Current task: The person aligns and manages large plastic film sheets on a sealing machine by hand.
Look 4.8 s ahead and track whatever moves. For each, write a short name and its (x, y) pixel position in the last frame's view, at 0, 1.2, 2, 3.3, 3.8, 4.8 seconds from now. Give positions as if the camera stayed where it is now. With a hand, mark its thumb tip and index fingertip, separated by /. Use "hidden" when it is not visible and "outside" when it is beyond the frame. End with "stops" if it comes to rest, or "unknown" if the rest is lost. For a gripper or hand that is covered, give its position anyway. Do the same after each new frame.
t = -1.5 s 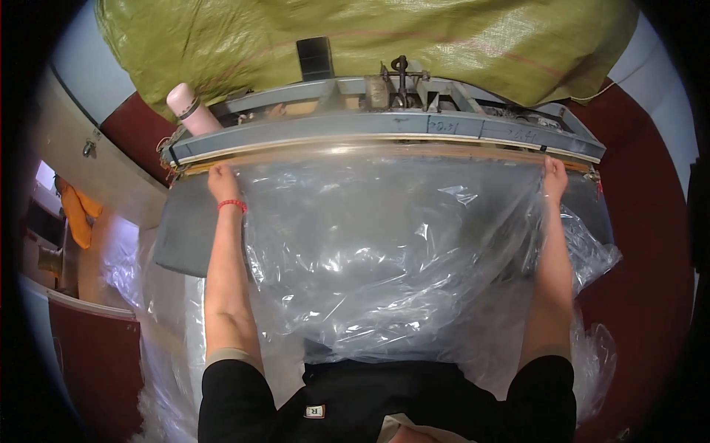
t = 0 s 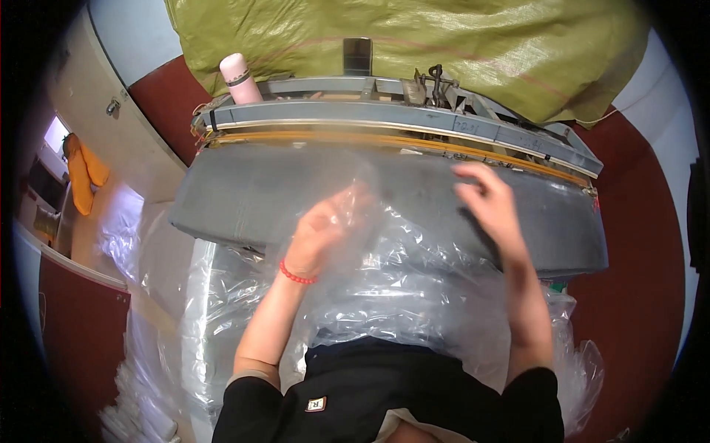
large clear plastic film sheet: (388, 271) (388, 281) (384, 235) (464, 281) (383, 275) (392, 279)
left hand: (348, 230)/(338, 226) (197, 249)/(198, 246) (207, 172)/(196, 166) (400, 331)/(405, 316) (196, 254)/(194, 238) (289, 317)/(305, 299)
right hand: (464, 194)/(463, 178) (607, 222)/(605, 221) (596, 227)/(597, 228) (592, 222)/(592, 227) stops

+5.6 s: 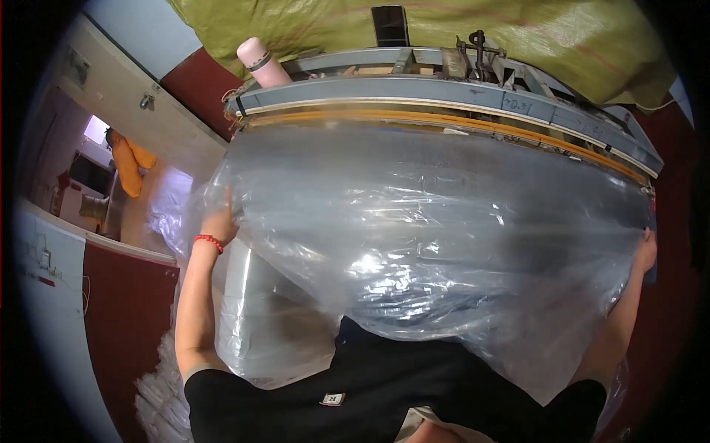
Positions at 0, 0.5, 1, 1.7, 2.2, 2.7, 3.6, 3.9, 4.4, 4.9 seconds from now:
large clear plastic film sheet: (416, 238) (395, 251) (412, 248) (430, 251) (468, 237) (465, 213) (390, 223) (417, 242) (430, 251) (438, 250)
left hand: (235, 216)/(238, 194) (167, 230)/(177, 228) (299, 212)/(296, 182) (309, 175)/(303, 167) (268, 134)/(271, 138) (271, 118)/(271, 124) (234, 151)/(229, 150) (316, 207)/(310, 183) (300, 180)/(294, 157) (306, 156)/(300, 155)
right hand: (648, 228)/(648, 232) (649, 228)/(649, 232) (649, 228)/(649, 233) (673, 251)/(673, 248) (655, 204)/(658, 203) (634, 173)/(639, 178) (494, 146)/(499, 147) (600, 207)/(602, 211) (634, 230)/(637, 239) (639, 230)/(638, 237)

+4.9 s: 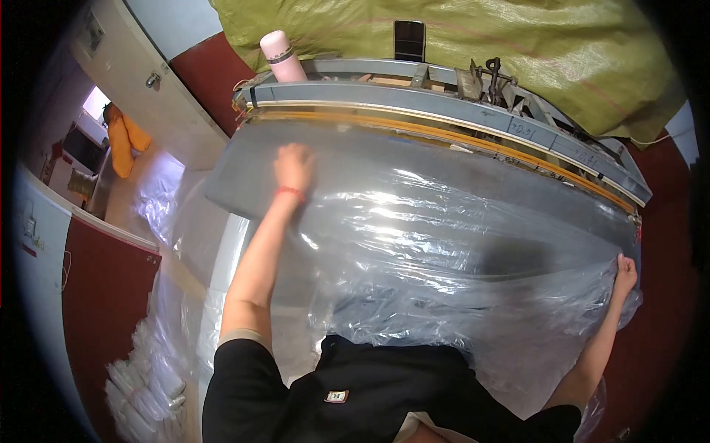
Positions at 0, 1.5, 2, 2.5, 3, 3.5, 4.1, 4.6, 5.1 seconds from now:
large clear plastic film sheet: (433, 260) (484, 280) (522, 326) (543, 375) (530, 369) stops
large clear plastic film sheet: hidden hidden hidden hidden (253, 282) (237, 293) (252, 297) (357, 294) (355, 228)
left hand: (312, 156)/(306, 154) (280, 218)/(281, 214) (464, 331)/(475, 328) (343, 259)/(347, 250) (234, 253)/(235, 250) (273, 299)/(274, 298) (411, 300)/(408, 293) (357, 299)/(354, 296) (223, 140)/(217, 124)
right hand: (623, 255)/(622, 262) (578, 345)/(576, 344) (534, 371)/(530, 370) (585, 406)/(584, 408) (647, 336)/(651, 336) (457, 285)/(457, 271) (477, 349)/(474, 343) (660, 306)/(661, 299) (615, 272)/(613, 274)

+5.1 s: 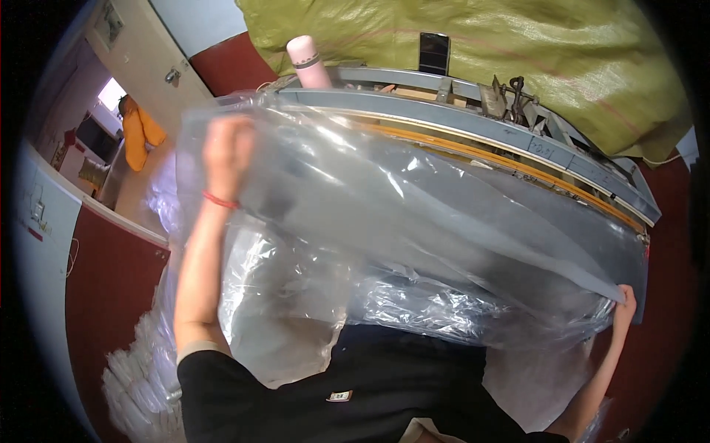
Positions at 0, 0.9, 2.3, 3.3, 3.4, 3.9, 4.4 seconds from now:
large clear plastic film sheet: (377, 238) (485, 252) (406, 234) (325, 274) (322, 275) (281, 296) (395, 286)
left hand: (247, 142)/(242, 126) (308, 156)/(295, 142) (213, 171)/(209, 164) (210, 411)/(211, 410) (198, 407)/(198, 404) (271, 242)/(272, 243) (286, 129)/(288, 131)
right hand: (622, 290)/(620, 292) (651, 256)/(657, 252) (604, 262)/(617, 253) (594, 201)/(601, 183) (599, 205)/(605, 189) (347, 277)/(336, 230) (546, 311)/(544, 308)

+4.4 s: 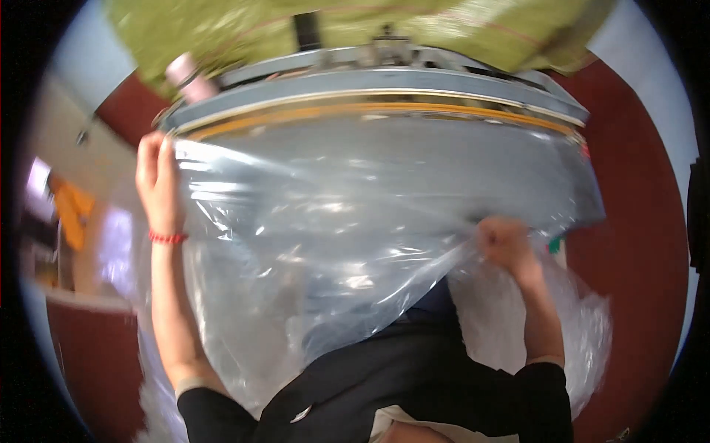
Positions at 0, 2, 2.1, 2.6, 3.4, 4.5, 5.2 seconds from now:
large clear plastic film sheet: (311, 255) (420, 204) (418, 207) (368, 238) (333, 229) (395, 195) (390, 194)
left hand: (172, 145)/(175, 146) (259, 154)/(261, 159) (260, 154)/(261, 158) (243, 227)/(251, 223) (226, 185)/(222, 170) (192, 146)/(196, 153) (188, 144)/(189, 144)
right hand: (490, 234)/(487, 232) (552, 159)/(557, 162) (551, 158)/(558, 160) (574, 165)/(578, 165) (596, 185)/(599, 185) (576, 144)/(576, 146) (572, 136)/(572, 137)

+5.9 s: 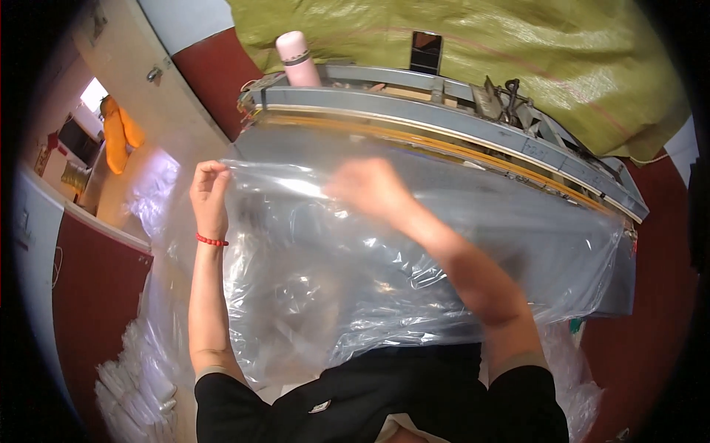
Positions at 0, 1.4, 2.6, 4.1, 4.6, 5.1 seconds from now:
large clear plastic film sheet: (383, 260) (477, 286) (420, 270) (467, 243) (466, 245) (446, 252)
left hand: (227, 172)/(226, 168) (231, 153)/(221, 152) (239, 155)/(241, 152) (257, 123)/(258, 129) (261, 123)/(260, 125) (268, 154)/(269, 152)
right hand: (340, 185)/(347, 174) (631, 280)/(632, 284) (632, 276)/(634, 277) (624, 222)/(623, 225) (633, 231)/(628, 233) (641, 270)/(642, 270)

